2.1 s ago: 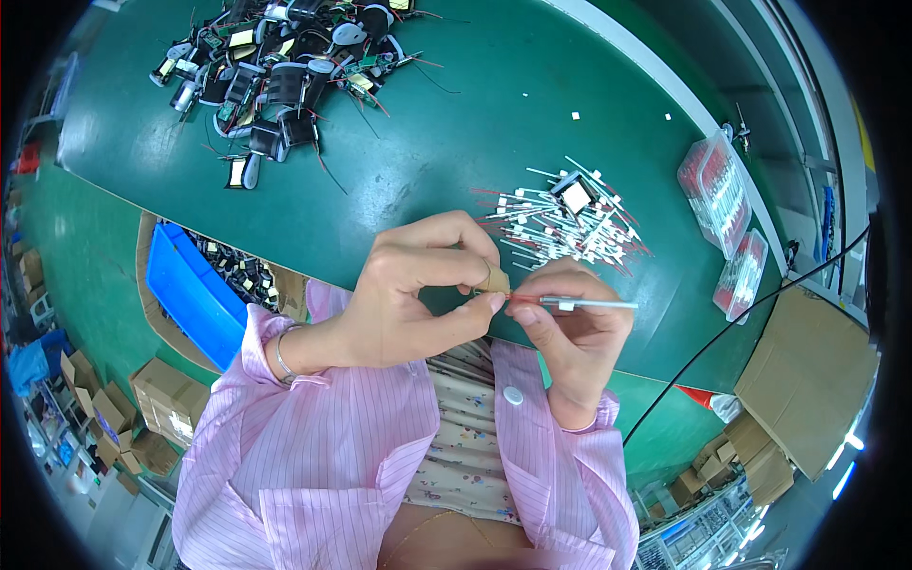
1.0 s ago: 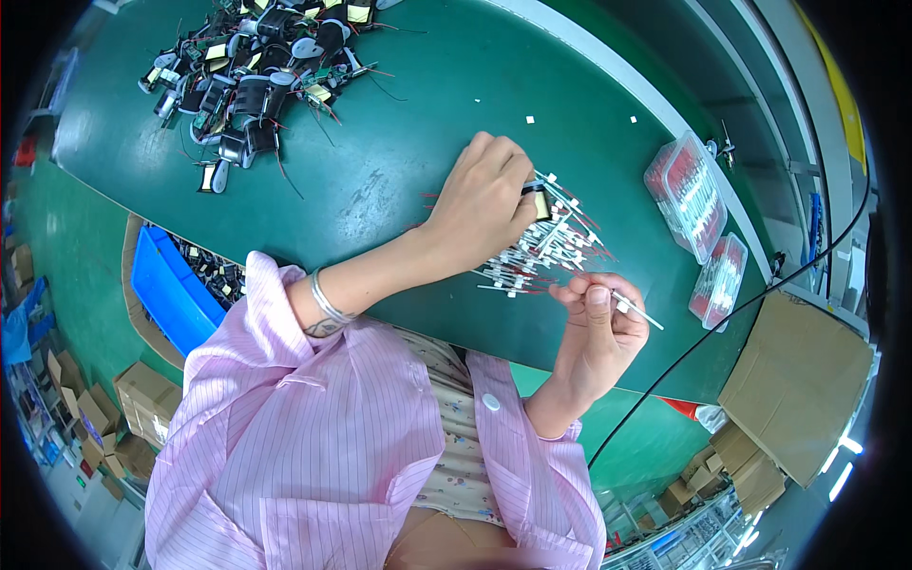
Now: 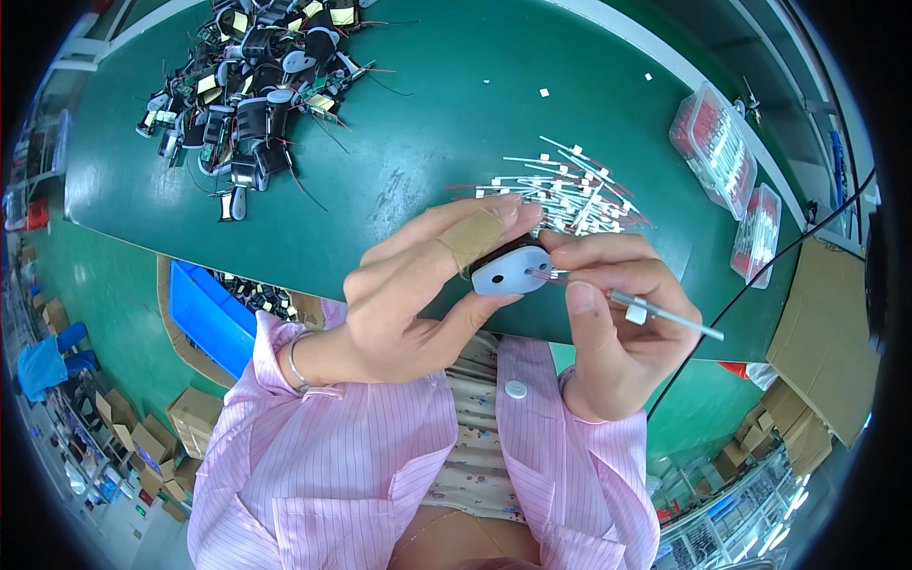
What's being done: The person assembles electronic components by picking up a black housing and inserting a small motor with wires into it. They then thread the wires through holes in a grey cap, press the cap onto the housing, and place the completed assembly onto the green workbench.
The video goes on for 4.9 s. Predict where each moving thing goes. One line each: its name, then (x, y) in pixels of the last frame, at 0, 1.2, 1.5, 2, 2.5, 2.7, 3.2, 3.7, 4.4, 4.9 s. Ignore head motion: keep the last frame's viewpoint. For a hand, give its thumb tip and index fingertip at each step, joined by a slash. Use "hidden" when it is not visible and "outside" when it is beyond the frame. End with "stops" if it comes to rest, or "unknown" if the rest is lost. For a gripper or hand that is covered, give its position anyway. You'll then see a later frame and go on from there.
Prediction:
black housing with grey cap: (509, 266) (499, 287) (496, 290) (496, 298) (462, 291) (465, 285) (457, 254) outside stops
black housing with grey cap: (232, 204) (232, 204) (232, 204) (232, 204) (232, 204) (232, 204) (232, 204) (239, 208) (298, 246) (452, 222)
white rod with red wires: (637, 306) (599, 347) (571, 343) (561, 298) (533, 292) (514, 286) (504, 248) outside stops
white rod with red wires: hidden hidden hidden hidden hidden hidden hidden hidden (602, 151) (532, 268)
left hand: (500, 279)/(510, 197) (492, 287)/(489, 213) (498, 295)/(516, 240) (515, 328)/(527, 238) (478, 333)/(488, 255) (475, 312)/(483, 255) (454, 271)/(461, 223) (239, 221)/(234, 194) (320, 266)/(300, 240) (491, 279)/(487, 275)
right hand: (565, 289)/(581, 278) (548, 307)/(560, 295) (535, 298)/(549, 281) (553, 304)/(566, 271) (527, 306)/(544, 285) (520, 306)/(523, 288) (514, 257)/(520, 249) (617, 83)/(615, 73) (610, 153)/(612, 139) (536, 278)/(549, 258)

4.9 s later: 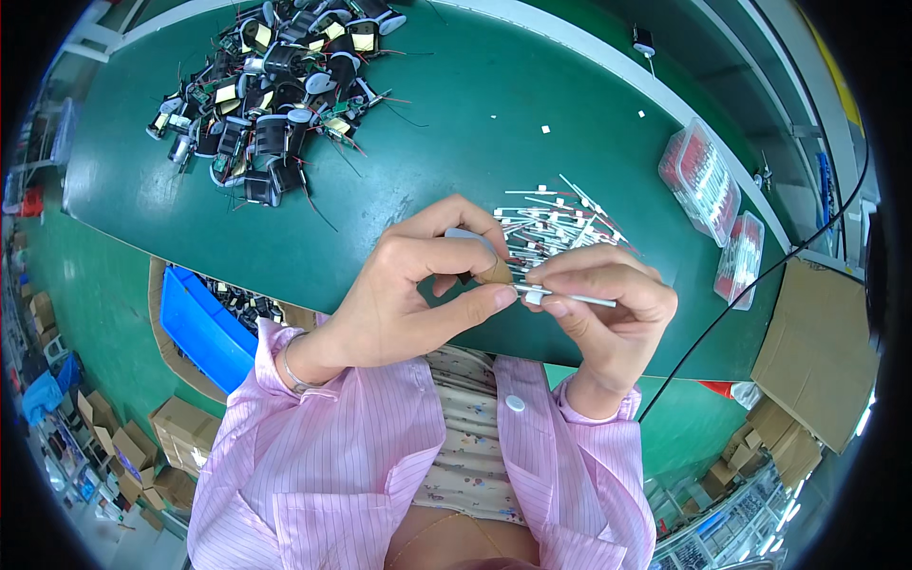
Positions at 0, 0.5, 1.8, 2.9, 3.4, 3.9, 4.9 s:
black housing with grey cap: (465, 249) (455, 278) (460, 333) (465, 318) (451, 321) (468, 296) (603, 66)
white rod with red wires: (536, 292) (572, 329) (561, 375) (543, 354) (509, 322) (487, 302) (585, 76)
left hand: (499, 302)/(495, 298) (488, 326)/(491, 321) (494, 352)/(485, 291) (496, 355)/(492, 277) (472, 365)/(478, 289) (463, 314)/(477, 268) (340, 157)/(338, 140)
right hand: (540, 301)/(552, 284) (513, 360)/(526, 307) (516, 345)/(523, 328) (516, 365)/(522, 326) (505, 334)/(522, 311) (486, 309)/(492, 299) (600, 189)/(602, 186)

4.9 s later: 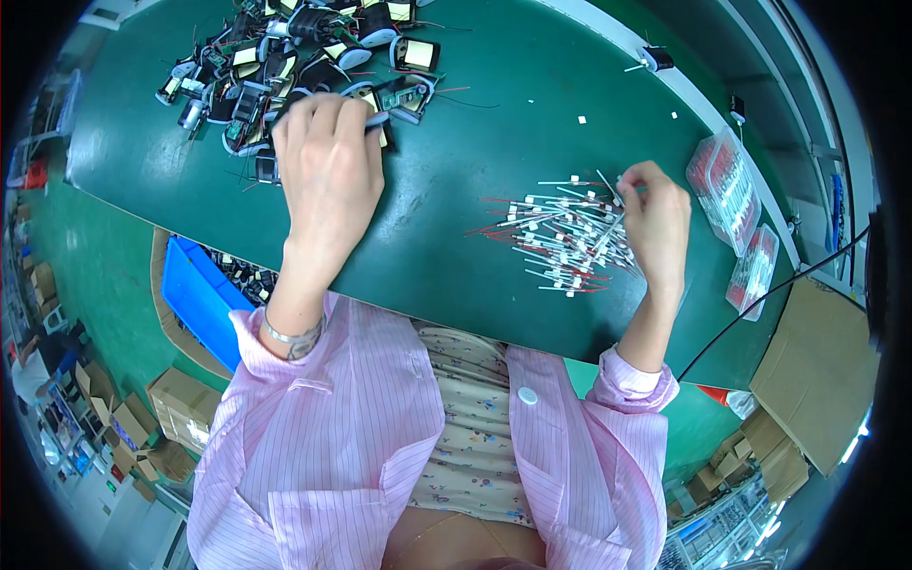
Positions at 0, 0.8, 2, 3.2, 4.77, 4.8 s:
black housing with grey cap: (321, 111) (489, 277) (502, 292) (506, 328) (497, 213) (526, 182)
white rod with red wires: (616, 192) (568, 288) (664, 312) (593, 376) (539, 219) (560, 184)
left hand: (366, 128)/(367, 109) (534, 308)/(538, 301) (518, 321)/(540, 244) (515, 367)/(526, 287) (492, 220)/(494, 179) (486, 188)/(483, 153)
right hand: (630, 186)/(633, 182) (619, 277)/(598, 262) (596, 302)/(617, 291) (551, 342)/(565, 328) (563, 221)/(563, 210) (572, 194)/(570, 186)

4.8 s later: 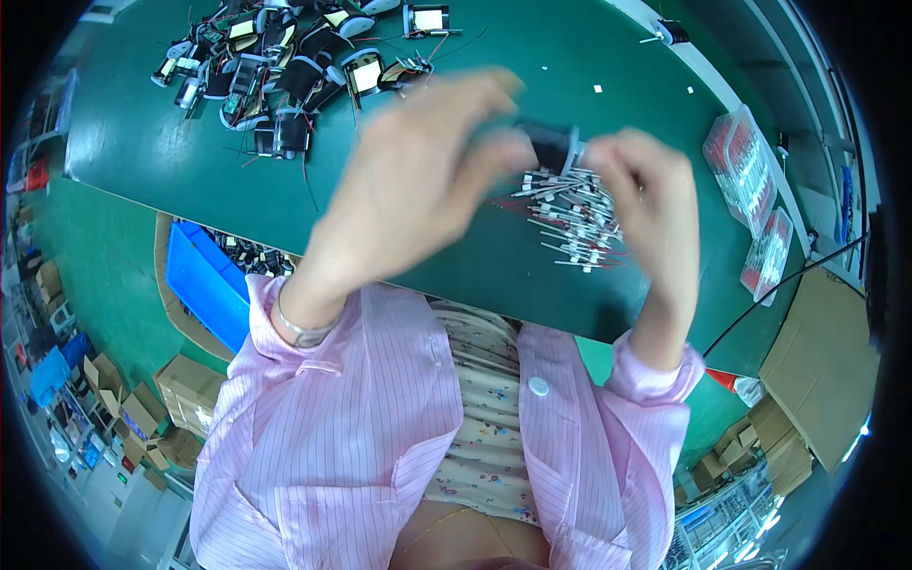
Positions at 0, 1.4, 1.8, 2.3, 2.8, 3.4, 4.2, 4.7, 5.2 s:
black housing with grey cap: (547, 148) (617, 104) stops
black housing with grey cap: (408, 74) (497, 213) (511, 249) (506, 242) (529, 288) (533, 295) (528, 296) (519, 302) (518, 271)
white rod with red wires: (584, 151) (654, 111) (654, 111) (654, 111) hidden hidden hidden hidden hidden
white rod with red wires: hidden (622, 262) (584, 297) (638, 304) (670, 338) (636, 370) (592, 370) (570, 305) (546, 280)
left hand: (506, 152)/(502, 114) (508, 232)/(536, 196) (545, 315)/(542, 300) (534, 310)/(539, 289) (534, 333)/(565, 232) (539, 341)/(566, 232) (537, 337)/(558, 227) (529, 338)/(542, 261) (515, 303)/(523, 242)
right hand: (594, 163)/(592, 155) (659, 258)/(627, 246) (595, 290)/(589, 282) (568, 311)/(588, 293) (612, 314)/(618, 305) (582, 314)/(605, 307) (550, 305)/(583, 295) (561, 318)/(579, 289) (548, 304)/(554, 284)

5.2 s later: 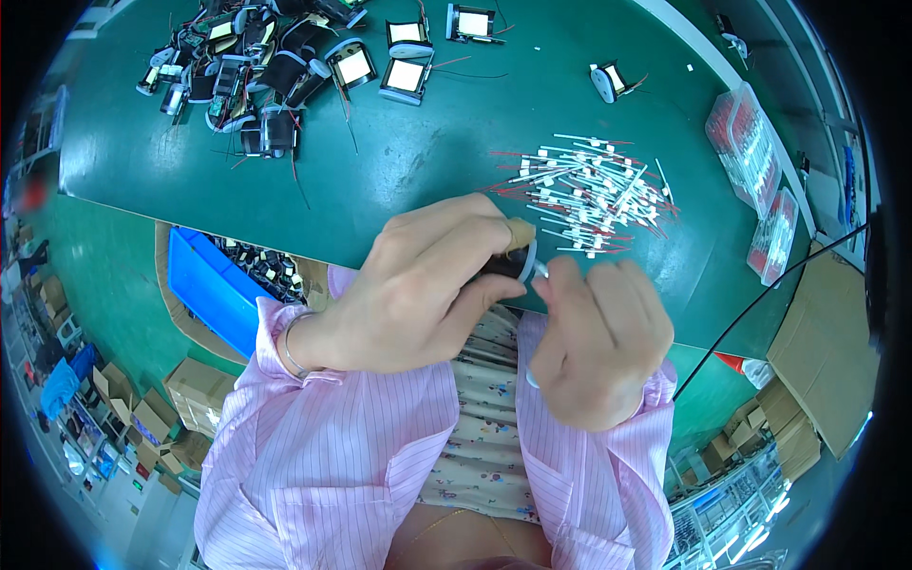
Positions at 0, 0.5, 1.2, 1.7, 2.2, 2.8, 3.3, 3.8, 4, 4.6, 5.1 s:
black housing with grey cap: (510, 262) (635, 98) (694, 34) stops
black housing with grey cap: hidden hidden (622, 45) (473, 205) (494, 260) (465, 209) (479, 185) (537, 256) (537, 269) (535, 276) (535, 279)
white rod with red wires: (542, 269) (668, 108) hidden hidden hidden hidden hidden hidden hidden hidden hidden
white rod with red wires: hidden hidden (596, 131) (623, 229) (594, 271) (660, 245) (645, 223) (666, 301) (663, 321) (643, 331) (640, 341)
left hand: (512, 294)/(516, 231) (580, 134)/(573, 83) (583, 50)/(570, 26) (482, 199)/(514, 178) (543, 276)/(555, 265) (483, 220)/(487, 193) (484, 188)/(496, 131) (541, 269)/(554, 186) (540, 279)/(555, 196) (542, 293)/(560, 211) (552, 305)/(565, 218)
right hand: (545, 294)/(550, 273) (675, 112)/(666, 122) (608, 135)/(608, 131) (641, 222)/(635, 214) (586, 279)/(609, 266) (603, 247)/(606, 236) (594, 227)/(593, 214) (589, 273)/(612, 261) (594, 287)/(618, 279) (590, 292)/(607, 280) (586, 297)/(609, 287)

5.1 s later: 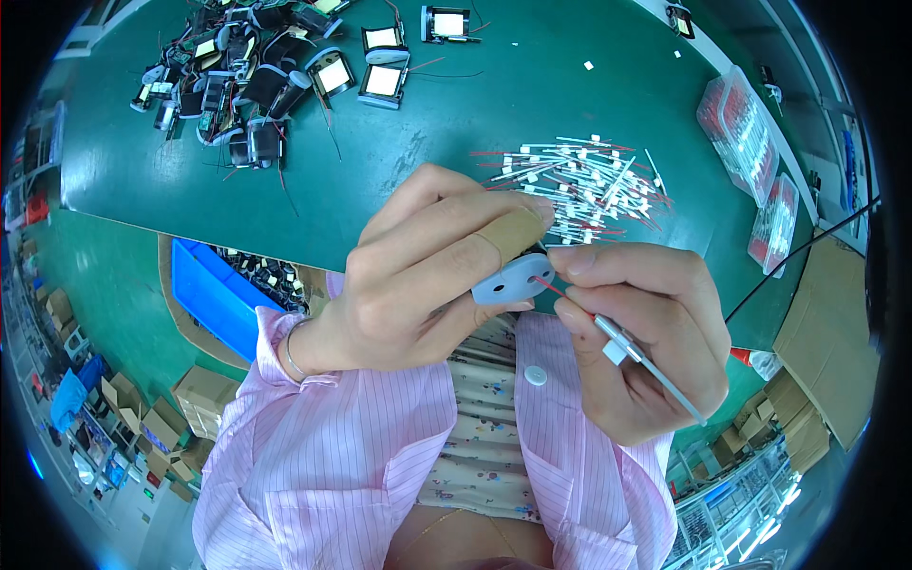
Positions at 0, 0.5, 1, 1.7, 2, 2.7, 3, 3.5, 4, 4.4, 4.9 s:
black housing with grey cap: (513, 278) (512, 283) (511, 277) (497, 280) (523, 266) outside outside stops
black housing with grey cap: (446, 24) (446, 24) (446, 24) (446, 24) (446, 24) (468, 20) (386, 110) (476, 215) (494, 222) (480, 230) (486, 251)
white rod with red wires: (618, 342) (612, 345) (581, 309) (548, 285) (556, 273) hidden hidden hidden hidden hidden hidden
white rod with red wires: hidden hidden hidden hidden hidden hidden (662, 163) (607, 240) (570, 284) (622, 290) (653, 292)
left hand: (530, 304)/(538, 214) (528, 309)/(538, 225) (529, 311)/(531, 225) (505, 326)/(516, 248) (521, 305)/(536, 239) (458, 10)/outside (415, 120)/(411, 88) (523, 242)/(546, 207) (528, 286)/(528, 273) (521, 311)/(510, 297) (498, 269)/(514, 164)
right hand: (561, 295)/(583, 285) (562, 302)/(578, 286) (543, 319)/(570, 280) (545, 299)/(552, 282) (543, 302)/(550, 291) outside (670, 166)/(673, 169) (628, 224)/(608, 214) (572, 276)/(571, 263) (526, 322)/(546, 280) (560, 279)/(577, 263)

